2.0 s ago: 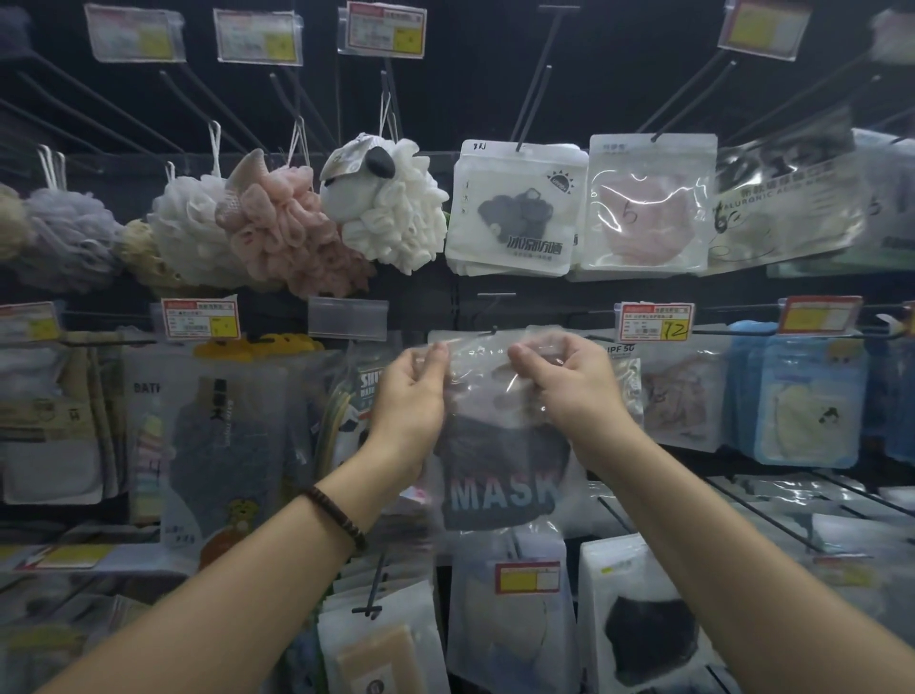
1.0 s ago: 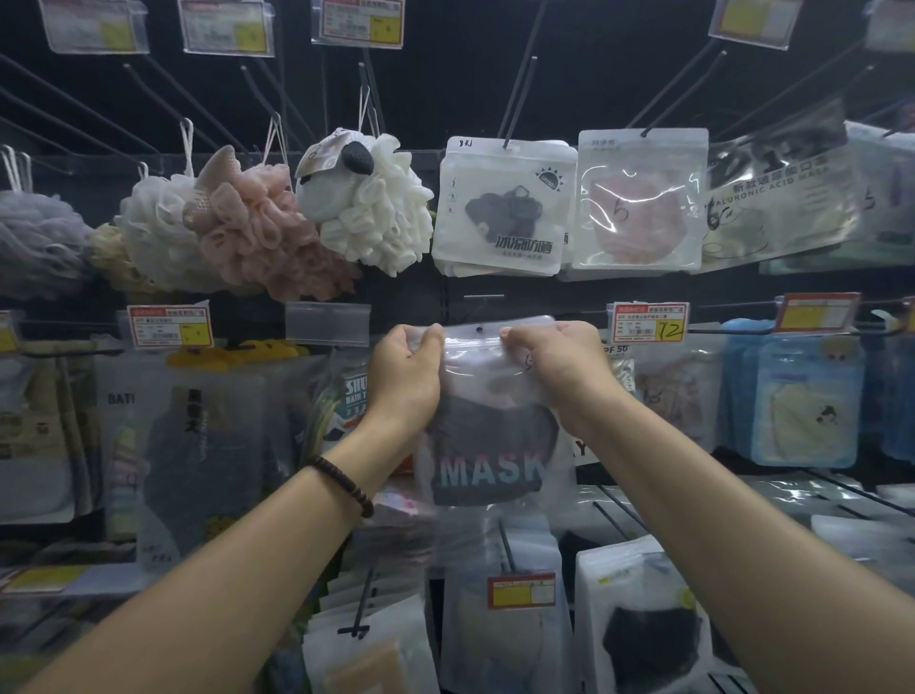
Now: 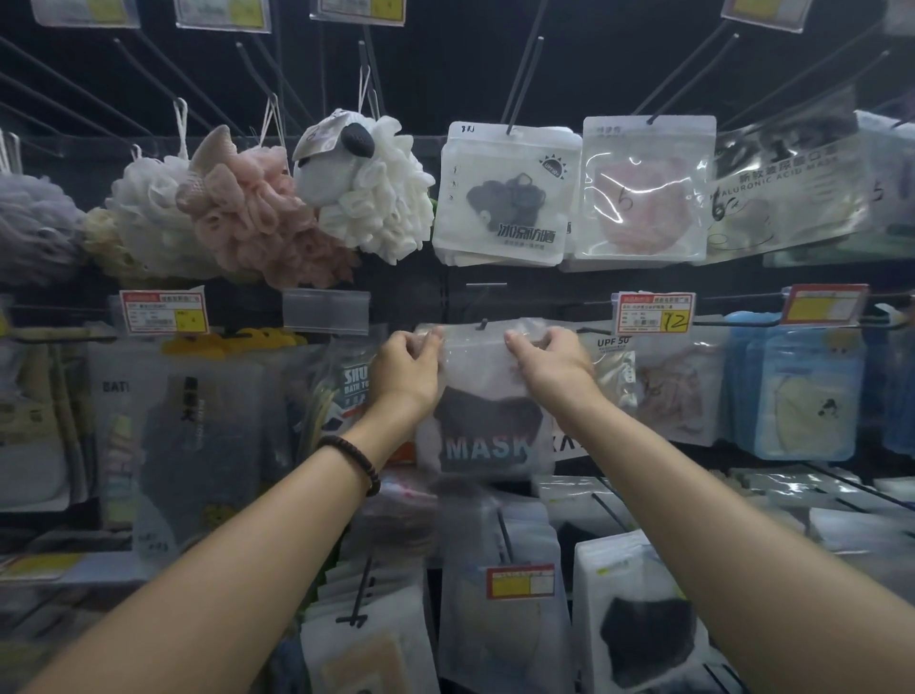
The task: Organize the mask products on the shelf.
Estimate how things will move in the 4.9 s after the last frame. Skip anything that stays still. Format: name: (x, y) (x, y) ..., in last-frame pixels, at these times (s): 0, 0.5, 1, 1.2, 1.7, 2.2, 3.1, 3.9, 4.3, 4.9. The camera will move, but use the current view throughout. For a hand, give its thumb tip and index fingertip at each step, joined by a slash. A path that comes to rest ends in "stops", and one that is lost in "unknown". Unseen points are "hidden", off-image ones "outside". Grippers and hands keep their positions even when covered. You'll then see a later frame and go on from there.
black mask in clear MASK pouch: (486, 408) (445, 431) stops
pink mask in clear MASK pouch: (400, 494) (400, 494) (400, 494) (400, 494) (408, 507) (395, 537) (375, 643) (482, 537) (493, 504) (499, 502)
left hand: (433, 325)/(428, 354) (412, 495)/(406, 482) (404, 516)/(408, 489) (400, 523)/(409, 495) (379, 511)/(412, 487) (383, 573)/(406, 543) (357, 557)/(350, 541) (388, 485)/(402, 483) (395, 480)/(415, 496) (395, 470)/(412, 489)
right hand: (509, 329)/(526, 347) (486, 487)/(489, 474) (409, 556)/(442, 520) (409, 549)/(441, 519) (406, 560)/(437, 535) (430, 533)/(412, 547) (422, 622)/(423, 610) (501, 566)/(511, 535) (519, 549)/(525, 529) (515, 538)/(524, 520)

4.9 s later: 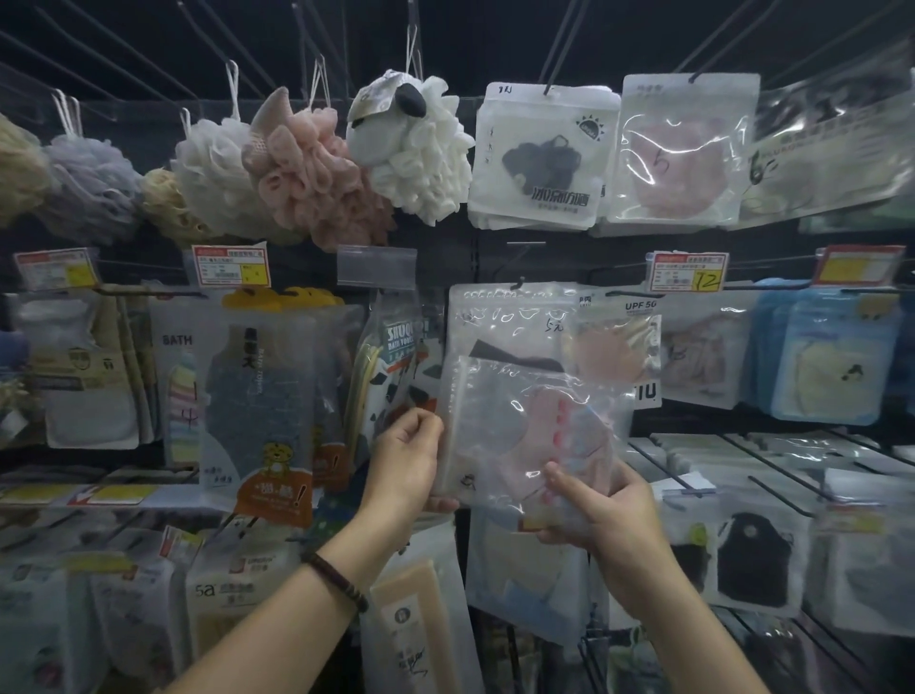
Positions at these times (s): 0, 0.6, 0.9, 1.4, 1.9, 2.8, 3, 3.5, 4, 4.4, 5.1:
pink mask in clear MASK pouch: (533, 444) (521, 442) (537, 405) (548, 363) (540, 362) (506, 364) stops
pink and grey masks in glossy MASK pouch: hidden hidden hidden hidden hidden hidden (444, 458) (444, 458) (444, 458) (441, 452) (439, 483)
left hand: (436, 416)/(451, 433) (451, 358)/(455, 379) (499, 313)/(492, 323) (469, 275)/(472, 288) (465, 285)/(464, 295) (445, 445)/(441, 443) (437, 469)/(438, 449) (438, 476)/(445, 447) (438, 475)/(445, 457) (427, 460)/(437, 455) (423, 531)/(436, 502)
right hand: (547, 475)/(553, 463) (547, 390)/(564, 370) (520, 320)/(531, 325) (552, 282)/(554, 293) (536, 289)/(546, 306) (483, 471)/(478, 470) (445, 520)/(451, 493) (441, 531)/(469, 498) (441, 522)/(466, 488) (442, 521)/(464, 489) (453, 489)/(426, 505)

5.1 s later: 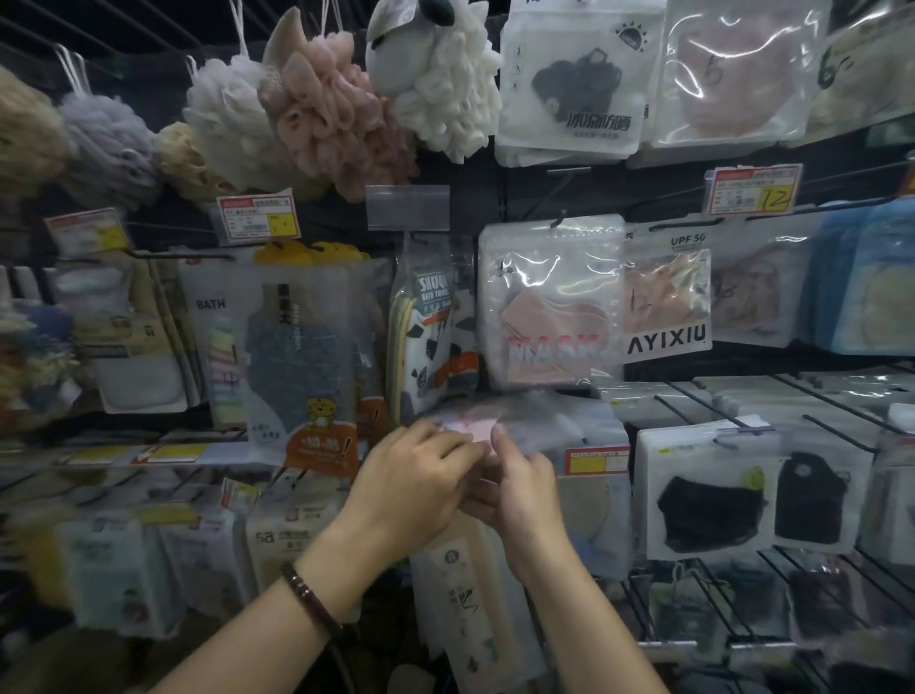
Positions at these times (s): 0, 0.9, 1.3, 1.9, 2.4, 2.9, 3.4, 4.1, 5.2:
pink and grey masks in glossy MASK pouch: (483, 429) (482, 458) (530, 428) (587, 406) (592, 392) (586, 394) (596, 390) (608, 399) (572, 337)
left hand: (469, 476)/(480, 448) (429, 434)/(428, 424) (472, 424)/(458, 414) (487, 381)/(506, 376) (493, 371)/(504, 366) (484, 358)/(497, 373) (483, 360)/(508, 370) (507, 364)/(521, 381) (521, 234)/(510, 270)
right hand: (496, 435)/(470, 452) (526, 472)/(516, 483) (542, 460)/(559, 453) (610, 434)/(611, 416) (634, 415)/(628, 403) (616, 424)/(616, 409) (620, 431)/(627, 402) (619, 436)/(630, 399) (587, 241)/(593, 244)

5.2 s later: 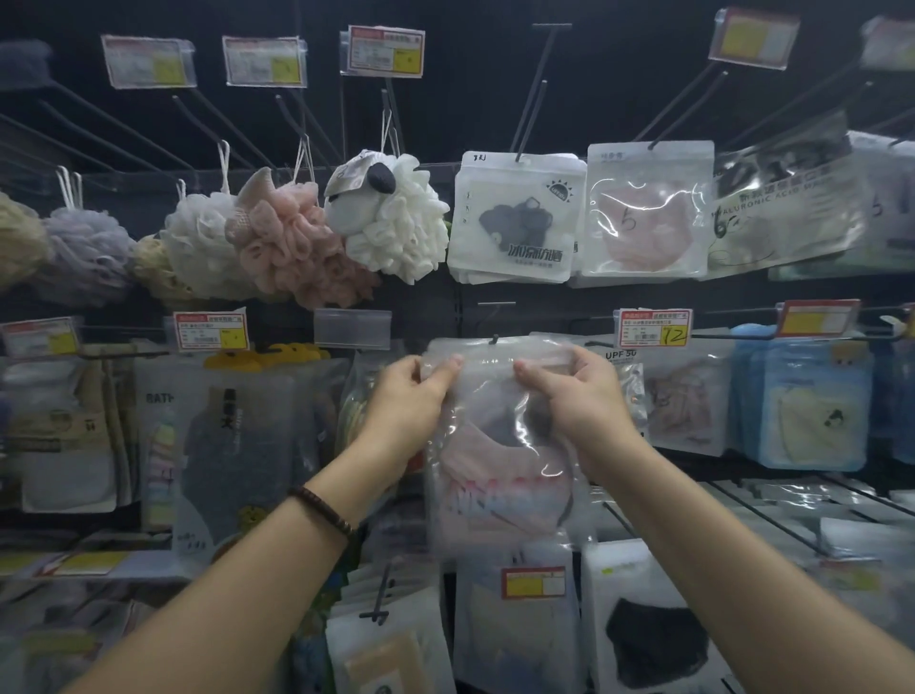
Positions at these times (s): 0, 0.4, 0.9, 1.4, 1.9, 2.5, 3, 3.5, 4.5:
pink and grey masks in glossy MASK pouch: (500, 455) (501, 426) (506, 428) (500, 422) (501, 422) (499, 419) (500, 420) (497, 419) (491, 427)
left hand: (457, 355)/(449, 385) (449, 334)/(449, 355) (455, 336)/(455, 355) (451, 342)/(453, 356) (456, 344)/(453, 360) (484, 325)/(463, 347) (485, 328)/(451, 336) (483, 322)/(459, 324) (474, 346)/(454, 334)
right hand: (516, 364)/(522, 366) (522, 338)/(530, 352) (525, 342)/(533, 363) (516, 327)/(533, 359) (518, 335)/(537, 363) (519, 327)/(526, 353) (501, 335)/(506, 333) (502, 331)/(503, 337) (511, 355)/(525, 334)

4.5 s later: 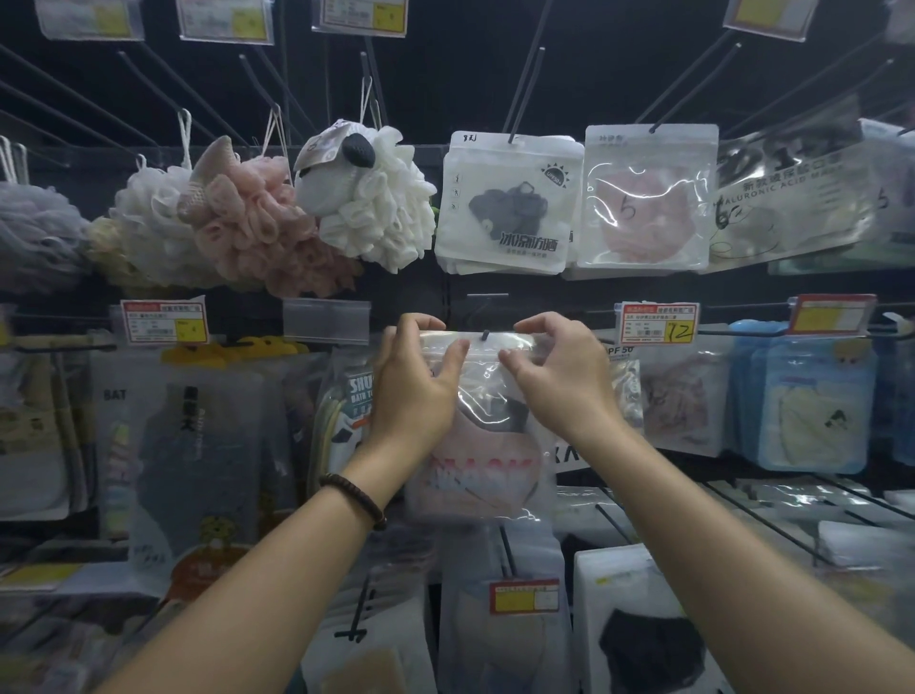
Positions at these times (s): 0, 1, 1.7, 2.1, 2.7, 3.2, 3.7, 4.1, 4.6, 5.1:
grey mask in plain clear pouch: hidden hidden (428, 546) (428, 546) (419, 546) (410, 549) (366, 648) outside (447, 632) (539, 597)
left hand: (462, 341)/(441, 328) (385, 525)/(383, 504) (414, 559)/(421, 528) (413, 567)/(422, 537) (399, 542)/(422, 520) (379, 577)/(401, 546) (322, 563)/(325, 526) (299, 618)/(317, 600) (373, 603)/(373, 582) (425, 572)/(437, 571)
right hand: (503, 351)/(518, 329) (435, 596)/(438, 563) (409, 600)/(442, 569) (412, 599)/(449, 564) (409, 596)/(447, 567) (409, 551)/(388, 558) (413, 663)/(409, 661) (418, 678)/outside outside/(474, 656) (588, 650)/(585, 627)

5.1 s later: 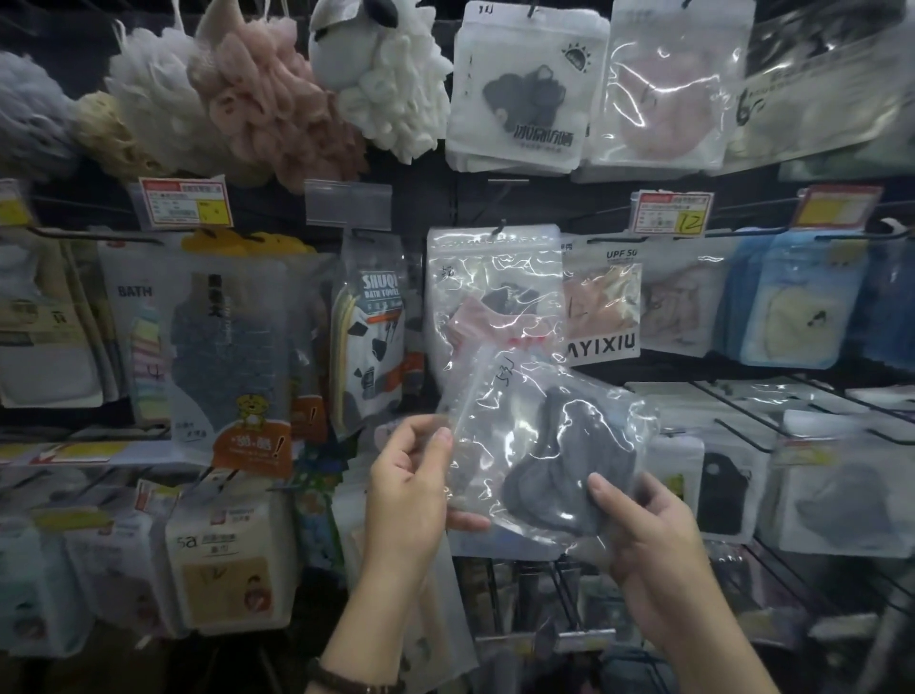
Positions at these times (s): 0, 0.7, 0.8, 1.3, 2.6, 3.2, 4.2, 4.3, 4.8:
grey mask in plain clear pouch: (546, 451) (549, 440) (546, 440) (539, 417) (512, 326) (516, 323) (498, 315) stops
left hand: (448, 432)/(459, 432) (443, 407)/(459, 414) (439, 402)/(458, 412) (447, 346)/(462, 365) (484, 218)/(483, 231) (487, 217)/(487, 225) (424, 344)/(402, 314) (412, 396)/(401, 376) (421, 483)/(441, 443)
right hand: (585, 489)/(582, 475) (586, 472)/(584, 448) (585, 472)/(582, 448) (603, 426)/(622, 403) (531, 205)/(527, 209) (533, 206)/(530, 216) (522, 323)/(532, 302) (490, 387)/(491, 383) (453, 470)/(454, 471)

